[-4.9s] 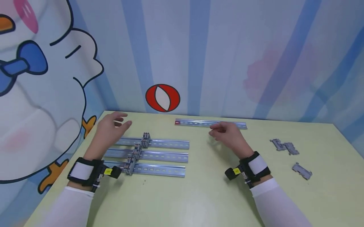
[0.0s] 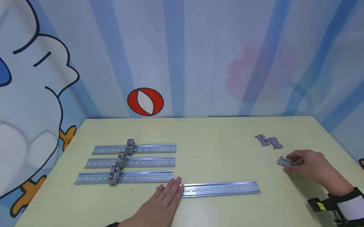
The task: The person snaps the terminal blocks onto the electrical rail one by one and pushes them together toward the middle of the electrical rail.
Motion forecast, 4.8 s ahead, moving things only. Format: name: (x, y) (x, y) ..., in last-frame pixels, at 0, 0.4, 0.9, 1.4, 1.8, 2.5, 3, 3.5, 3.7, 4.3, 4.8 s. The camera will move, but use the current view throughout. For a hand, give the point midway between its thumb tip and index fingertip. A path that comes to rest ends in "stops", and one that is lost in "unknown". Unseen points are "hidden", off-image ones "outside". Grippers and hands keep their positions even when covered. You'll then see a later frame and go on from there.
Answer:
gray terminal block: (287, 163) (283, 161) (284, 160) (260, 176) (258, 181) (256, 179) (256, 179) (256, 181) (255, 181) (255, 180) (245, 181)
right hand: (276, 159) (273, 161) (273, 158) (253, 168) (250, 173) (248, 172) (247, 172) (247, 171) (246, 171) (246, 170) (238, 171)

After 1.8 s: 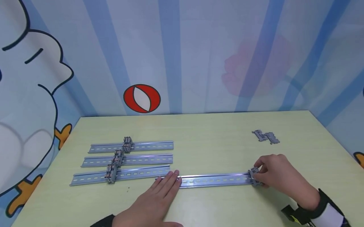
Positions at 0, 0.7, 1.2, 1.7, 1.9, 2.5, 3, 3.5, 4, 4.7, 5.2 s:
gray terminal block: (255, 177) (253, 175) (253, 175) (253, 177) (252, 176) (253, 176) (242, 177) (234, 178) (217, 179) (208, 179) (204, 179)
right hand: (247, 169) (245, 168) (244, 168) (244, 167) (244, 167) (243, 166) (235, 167) (227, 168) (213, 169) (204, 169) (200, 170)

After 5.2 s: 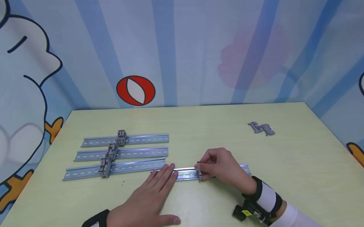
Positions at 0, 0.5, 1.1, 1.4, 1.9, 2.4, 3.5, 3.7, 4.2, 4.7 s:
gray terminal block: (267, 129) (267, 129) (267, 129) (267, 129) (267, 129) (264, 128) (270, 137) (270, 137) (262, 143) (246, 161)
right hand: (196, 163) (195, 163) (195, 163) (198, 159) (217, 139) (247, 127) (261, 135) (261, 135) (251, 138) (240, 154)

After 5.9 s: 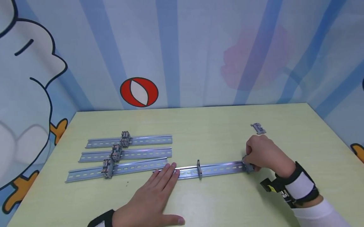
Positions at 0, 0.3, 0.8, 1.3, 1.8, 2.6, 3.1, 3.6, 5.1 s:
gray terminal block: (248, 165) (247, 165) (247, 164) (247, 164) (245, 165) (245, 164) (237, 166) (226, 167) (209, 169)
right hand: (242, 157) (240, 157) (238, 159) (240, 156) (238, 158) (239, 157) (232, 158) (222, 159) (206, 163)

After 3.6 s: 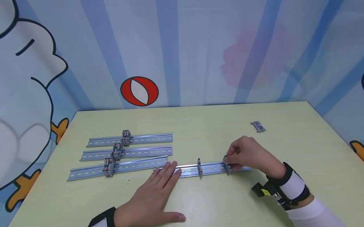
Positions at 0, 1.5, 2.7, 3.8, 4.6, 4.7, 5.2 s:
gray terminal block: (227, 165) (209, 167) (202, 169) stops
gray terminal block: (258, 127) (258, 127) (258, 127) (258, 134) (256, 140) (256, 141) (259, 148)
right hand: (222, 158) (207, 161) (219, 140) (251, 133) (250, 136) (250, 137) (249, 143)

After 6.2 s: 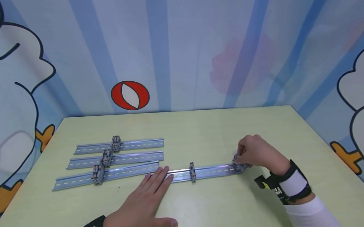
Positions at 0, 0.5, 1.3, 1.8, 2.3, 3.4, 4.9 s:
gray terminal block: (239, 163) (240, 167) (239, 169) (239, 167) (235, 167) (218, 168) hidden
right hand: (233, 157) (233, 161) (235, 162) (232, 162) (229, 162) (213, 161) unknown

